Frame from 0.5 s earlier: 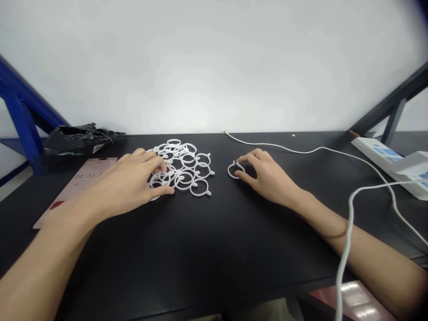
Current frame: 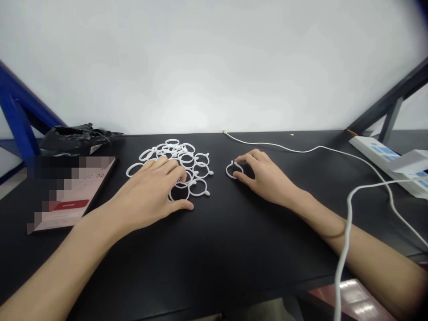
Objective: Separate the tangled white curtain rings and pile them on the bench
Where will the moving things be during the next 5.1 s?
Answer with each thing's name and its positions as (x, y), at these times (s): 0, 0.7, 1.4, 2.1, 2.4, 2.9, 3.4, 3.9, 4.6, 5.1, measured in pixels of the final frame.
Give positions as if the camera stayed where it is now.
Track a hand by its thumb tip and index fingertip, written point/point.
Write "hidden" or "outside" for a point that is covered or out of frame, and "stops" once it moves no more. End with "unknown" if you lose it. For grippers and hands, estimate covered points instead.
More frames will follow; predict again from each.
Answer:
white curtain ring: (235, 171) (235, 171) (230, 174) (218, 177) (215, 182) (213, 188) (178, 192) (167, 193) (165, 206) (162, 210)
left hand: (193, 204)/(183, 186) (192, 207)/(188, 182) (208, 182)/(202, 181) (217, 185)/(212, 188) (219, 189)/(219, 168) (222, 196)/(219, 180) (183, 193)/(177, 183) (178, 193)/(173, 180) (180, 196)/(176, 178) (181, 172)/(172, 166)
right hand: (236, 173)/(235, 163) (237, 172)/(237, 161) (237, 167)/(230, 160) (219, 186)/(219, 176) (224, 187)/(222, 185) (224, 189)/(222, 192) (230, 175)/(225, 167) (227, 181)/(220, 174) stops

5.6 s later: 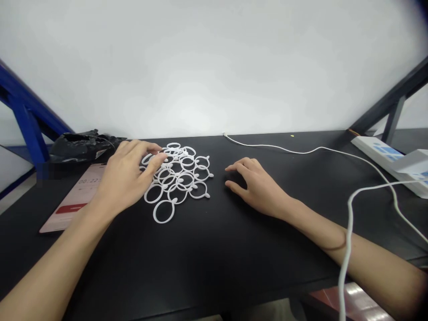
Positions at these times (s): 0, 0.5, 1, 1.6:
left hand: (165, 155)/(161, 153) (188, 180)/(184, 154) stops

